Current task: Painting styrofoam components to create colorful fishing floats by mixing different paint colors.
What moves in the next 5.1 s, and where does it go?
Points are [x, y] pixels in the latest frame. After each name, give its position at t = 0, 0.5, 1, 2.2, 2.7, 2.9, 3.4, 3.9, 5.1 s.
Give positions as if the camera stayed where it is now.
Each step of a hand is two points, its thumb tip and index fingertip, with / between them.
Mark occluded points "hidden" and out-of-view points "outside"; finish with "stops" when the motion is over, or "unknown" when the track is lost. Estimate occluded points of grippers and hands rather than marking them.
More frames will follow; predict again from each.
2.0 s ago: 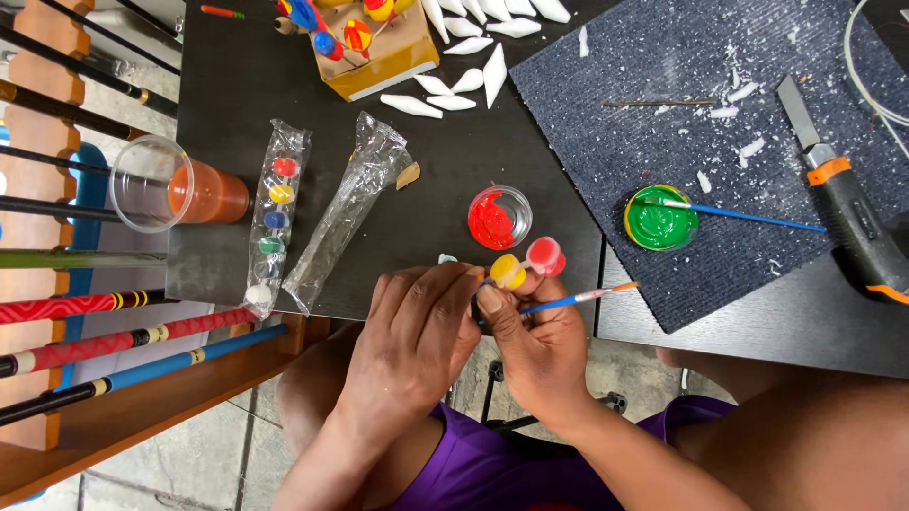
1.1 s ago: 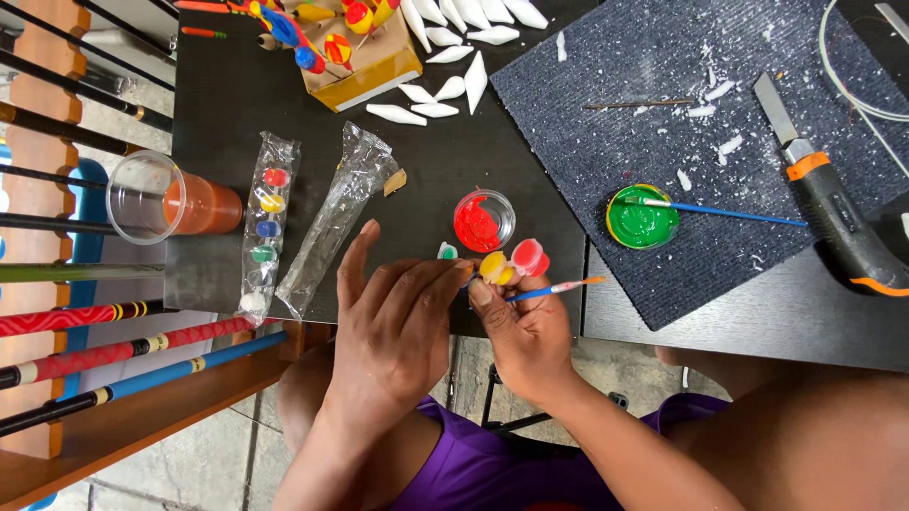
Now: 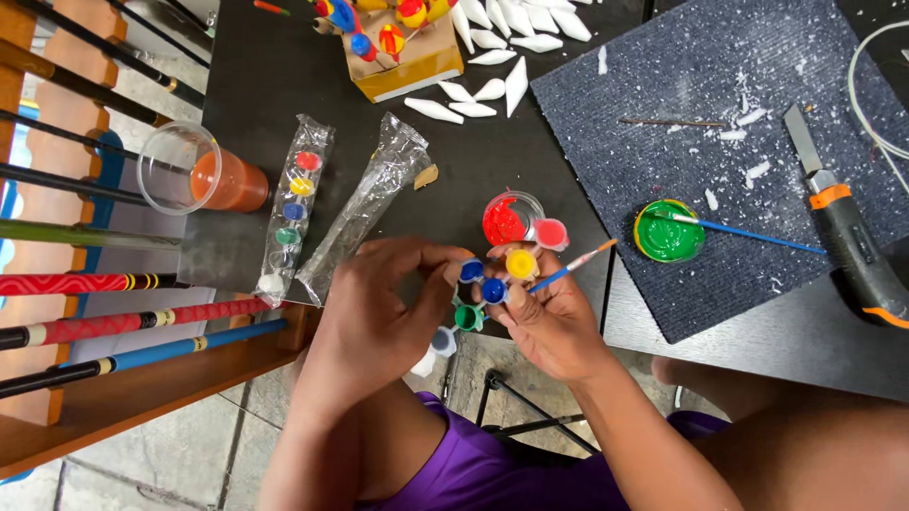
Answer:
strip of six small paint pots, unwrapped: [480, 304] [498, 281] [491, 265] [472, 206] [484, 211] [485, 211] [487, 214] [485, 215] [504, 205]
blue-handled paintbrush: [547, 280] [574, 260] [572, 242] [685, 279] [605, 271] [586, 267] [572, 271] [556, 266] [622, 220]
left hand: [453, 267]/[470, 263] [423, 260]/[481, 228] [470, 326]/[489, 255] [459, 236]/[460, 184] [468, 233]/[471, 184] [469, 235]/[473, 183] [470, 241]/[479, 187] [467, 243]/[474, 186] [495, 230]/[498, 181]
right hand: [511, 292]/[496, 255] [533, 271]/[527, 223] [526, 253]/[534, 199] [652, 271]/[618, 253] [591, 268]/[583, 255] [583, 268]/[566, 260] [588, 263]/[551, 258] [563, 257]/[535, 254] [591, 221]/[584, 209]

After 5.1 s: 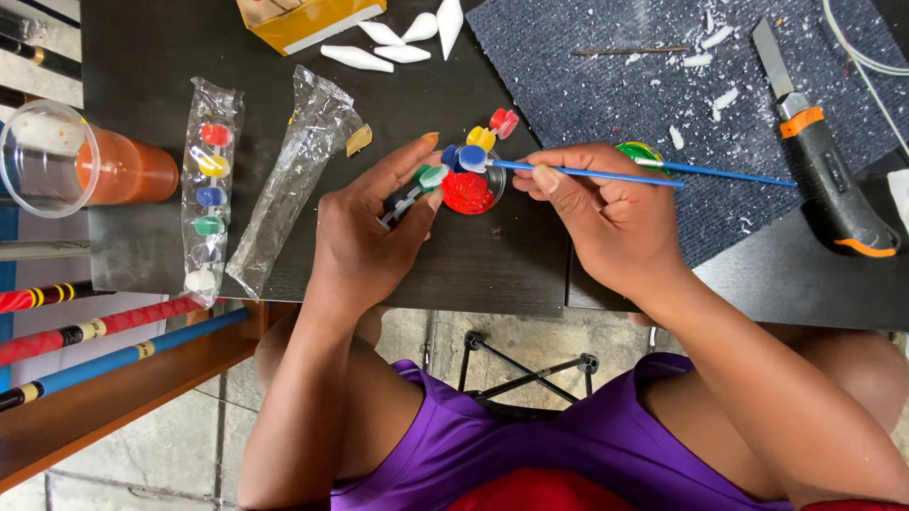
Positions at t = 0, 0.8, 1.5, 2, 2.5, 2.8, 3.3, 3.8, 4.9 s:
strip of six small paint pots, unwrapped: [442, 166] [435, 175] [428, 176] [426, 174] [424, 174] [426, 173] [431, 175] [434, 176] [432, 167]
blue-handled paintbrush: [575, 172] [560, 178] [556, 185] [553, 212] [542, 216] [550, 215] [538, 222] [541, 197] [520, 219]
left hand: [435, 197]/[432, 139] [428, 198]/[423, 144] [420, 199]/[408, 137] [418, 199]/[411, 138] [416, 200]/[408, 138] [414, 196]/[408, 139] [419, 193]/[412, 142] [423, 197]/[428, 155] [424, 192]/[422, 143]
right hand: [541, 176]/[533, 162] [533, 184]/[522, 174] [532, 192]/[520, 181] [531, 213]/[518, 200] [526, 218]/[517, 205] [529, 215]/[521, 204] [518, 216]/[509, 206] [514, 199]/[503, 181] [519, 211]/[492, 206]

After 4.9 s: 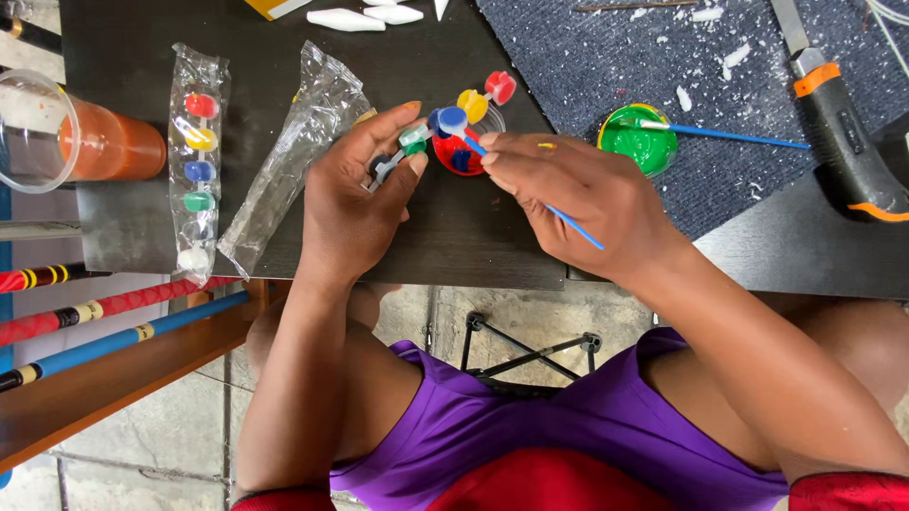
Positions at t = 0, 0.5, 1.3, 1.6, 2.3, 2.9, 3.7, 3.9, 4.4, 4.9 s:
blue-handled paintbrush: [520, 183] [549, 146] [568, 121] [565, 150] [547, 183] [555, 182] [519, 184] [533, 169] [566, 129] [561, 123]
left hand: [419, 160]/[416, 108] [418, 153]/[411, 101] [423, 151]/[413, 96] [423, 153]/[413, 98] [418, 152]/[408, 97] [416, 150]/[410, 100] [425, 150]/[417, 98] [425, 150]/[416, 96] [424, 148]/[412, 93] [420, 141]/[410, 89]
right hand: [519, 175]/[490, 170] [519, 148]/[510, 130] [543, 125]/[530, 119] [536, 151]/[523, 146] [522, 181]/[513, 167] [531, 179]/[521, 167] [525, 166]/[494, 159] [512, 163]/[502, 147] [528, 132]/[518, 124] [548, 118]/[530, 118]

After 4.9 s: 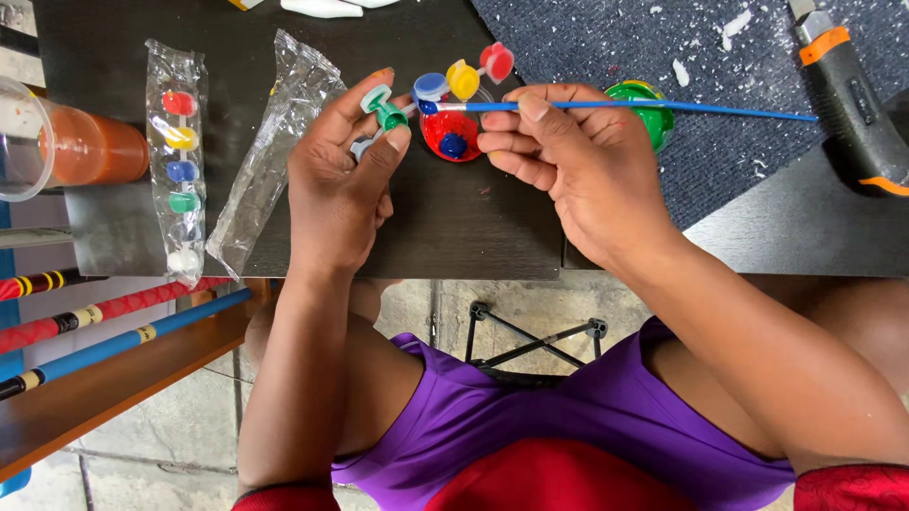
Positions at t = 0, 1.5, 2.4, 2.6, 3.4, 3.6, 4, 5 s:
strip of six small paint pots, unwrapped: [411, 111] [408, 108] [401, 106] [396, 106] [381, 107] [387, 108] [391, 116] [382, 113]
blue-handled paintbrush: [544, 105] [543, 170] [541, 173] [541, 170] [538, 173] [539, 171] [539, 167] [539, 162]
left hand: [397, 132]/[386, 76] [396, 130]/[382, 75] [390, 131]/[386, 80] [384, 130]/[382, 83] [338, 128]/[352, 98] [335, 121]/[342, 93] [322, 124]/[321, 94] [317, 155]/[295, 111]
right hand: [529, 101]/[513, 102] [524, 169]/[511, 154] [519, 174]/[509, 159] [521, 170]/[511, 153] [520, 175]/[508, 157] [518, 175]/[509, 157] [518, 169]/[508, 152] [521, 159]/[508, 149]

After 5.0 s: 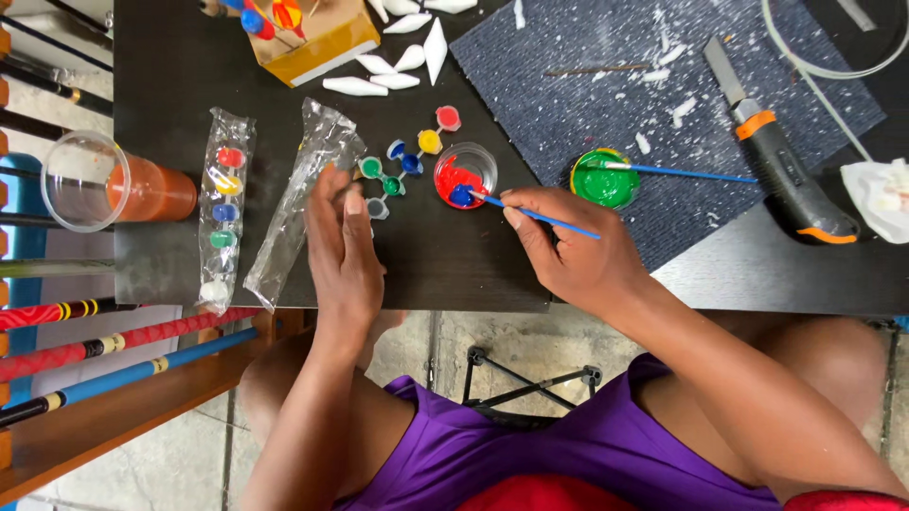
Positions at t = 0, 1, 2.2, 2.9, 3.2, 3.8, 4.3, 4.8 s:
blue-handled paintbrush: [530, 214] [548, 215] [547, 217] [544, 196] [542, 195] [547, 192] [551, 188] [555, 183]
small clear mixing cup with red paint: [464, 176] [482, 186] [486, 197] stops
left hand: [349, 204]/[331, 169] [487, 225]/[455, 134] [492, 231]/[464, 132] [487, 233]/[458, 138] stops
right hand: [515, 212]/[504, 203] [536, 215]/[524, 214] [535, 214]/[521, 214] [518, 198]/[506, 199] [528, 202]/[518, 201] [518, 200]/[507, 200] [531, 202]/[516, 206] [532, 197]/[523, 197]

